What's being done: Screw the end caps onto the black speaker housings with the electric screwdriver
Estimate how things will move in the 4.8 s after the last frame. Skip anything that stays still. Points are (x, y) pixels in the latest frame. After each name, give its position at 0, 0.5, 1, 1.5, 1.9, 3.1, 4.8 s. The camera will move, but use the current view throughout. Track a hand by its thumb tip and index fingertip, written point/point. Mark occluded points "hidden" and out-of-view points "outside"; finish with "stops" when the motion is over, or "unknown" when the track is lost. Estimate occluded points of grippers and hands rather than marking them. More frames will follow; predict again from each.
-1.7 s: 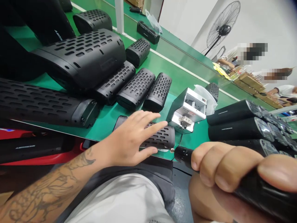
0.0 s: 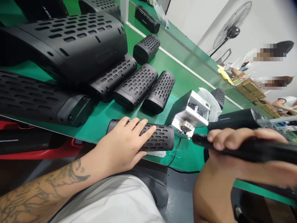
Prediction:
black electric screwdriver: (248, 148) (241, 137) (217, 194) (185, 191) (189, 192) hidden hidden
black slotted speaker housing: (142, 136) (140, 137) (140, 138) (140, 139) (140, 139) (143, 139) (126, 138)
left hand: (146, 148)/(153, 128) (120, 144)/(124, 116) (124, 149)/(121, 118) (126, 152)/(122, 119) (125, 152)/(122, 120) (128, 152)/(125, 121) (130, 158)/(126, 117)
right hand: outside/(251, 138) (267, 144)/(229, 126) unknown

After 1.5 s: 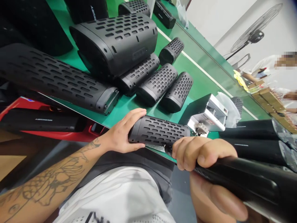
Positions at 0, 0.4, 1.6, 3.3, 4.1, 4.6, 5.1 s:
black electric screwdriver: (237, 177) (240, 178) hidden (164, 180) hidden hidden hidden
black slotted speaker housing: (160, 133) (160, 133) (162, 134) (150, 130) (233, 44) (218, 69) (209, 82)
black slotted speaker housing: (172, 51) (172, 51) (172, 51) (172, 51) (172, 51) (172, 51) (210, 49)
left hand: (144, 144)/(146, 113) (143, 144)/(146, 113) (145, 144)/(148, 115) (149, 149)/(149, 112) (199, 62)/(176, 47) (212, 76)/(206, 69) (199, 68)/(196, 61)
right hand: (238, 201)/(203, 164) outside/(192, 170) unknown

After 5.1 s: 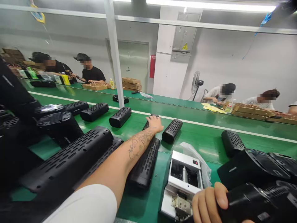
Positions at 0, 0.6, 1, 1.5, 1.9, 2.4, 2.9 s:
black electric screwdriver: hidden (231, 215) outside outside hidden hidden hidden
black slotted speaker housing: (151, 124) (154, 109) outside outside outside outside outside
left hand: (164, 126)/(160, 122) (156, 114)/(150, 104) outside/(111, 204) outside outside stops

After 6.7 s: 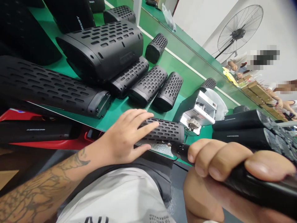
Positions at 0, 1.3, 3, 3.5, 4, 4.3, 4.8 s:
black electric screwdriver: (239, 175) (248, 148) (154, 165) (159, 173) (268, 127) (240, 124) (283, 167)
black slotted speaker housing: (157, 132) (155, 132) (150, 132) (150, 133) (156, 150) (151, 153) (154, 128)
left hand: (149, 142)/(159, 126) (144, 140)/(152, 123) (142, 147)/(142, 118) (142, 148)/(143, 118) (128, 182)/(144, 170) (144, 171)/(167, 169) (160, 143)/(168, 121)

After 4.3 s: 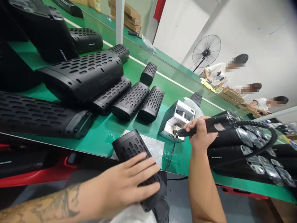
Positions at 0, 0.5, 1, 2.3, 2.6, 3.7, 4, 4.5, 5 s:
black electric screwdriver: (208, 126) (226, 156) (204, 157) (208, 125) (218, 139) (168, 147) (179, 145) (208, 126) (214, 142)
black slotted speaker housing: (138, 167) (140, 140) (140, 140) (140, 142) (142, 142) (144, 142) (144, 143) (142, 143) (140, 143)
left hand: (131, 190)/(154, 182) (147, 155)/(153, 131) (147, 155)/(154, 131) (147, 156)/(153, 131) (133, 155)/(147, 129) (137, 154)/(148, 130) (136, 153)/(147, 129) (138, 154)/(146, 132) (124, 156)/(129, 127)
right hand: (199, 118)/(199, 123) (251, 169)/(225, 147) (210, 167)/(194, 151) (199, 119)/(200, 122) (215, 136)/(209, 130) (143, 162)/(154, 154) (170, 160)/(167, 148) (199, 118)/(199, 124) (227, 141)/(216, 134)

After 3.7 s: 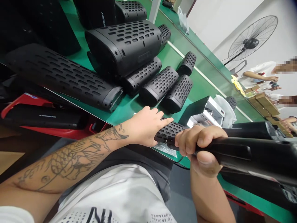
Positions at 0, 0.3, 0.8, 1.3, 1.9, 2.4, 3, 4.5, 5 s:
black electric screwdriver: (234, 152) (249, 153) (253, 134) (277, 158) (208, 172) (190, 155) (181, 155) outside (293, 165)
black slotted speaker housing: (165, 131) (164, 131) (162, 131) (162, 131) (159, 130) (158, 128) (158, 130) (231, 77) (216, 89)
left hand: (156, 140)/(170, 119) (156, 139)/(170, 119) (158, 140)/(168, 122) (146, 139)/(155, 112) (146, 141)/(154, 116) (147, 142)/(155, 116) (148, 144)/(153, 117) (227, 77)/(221, 71) (211, 89)/(209, 83)
right hand: (196, 157)/(202, 151) (238, 167)/(220, 150) (245, 123)/(237, 129) outside/(280, 149) unknown

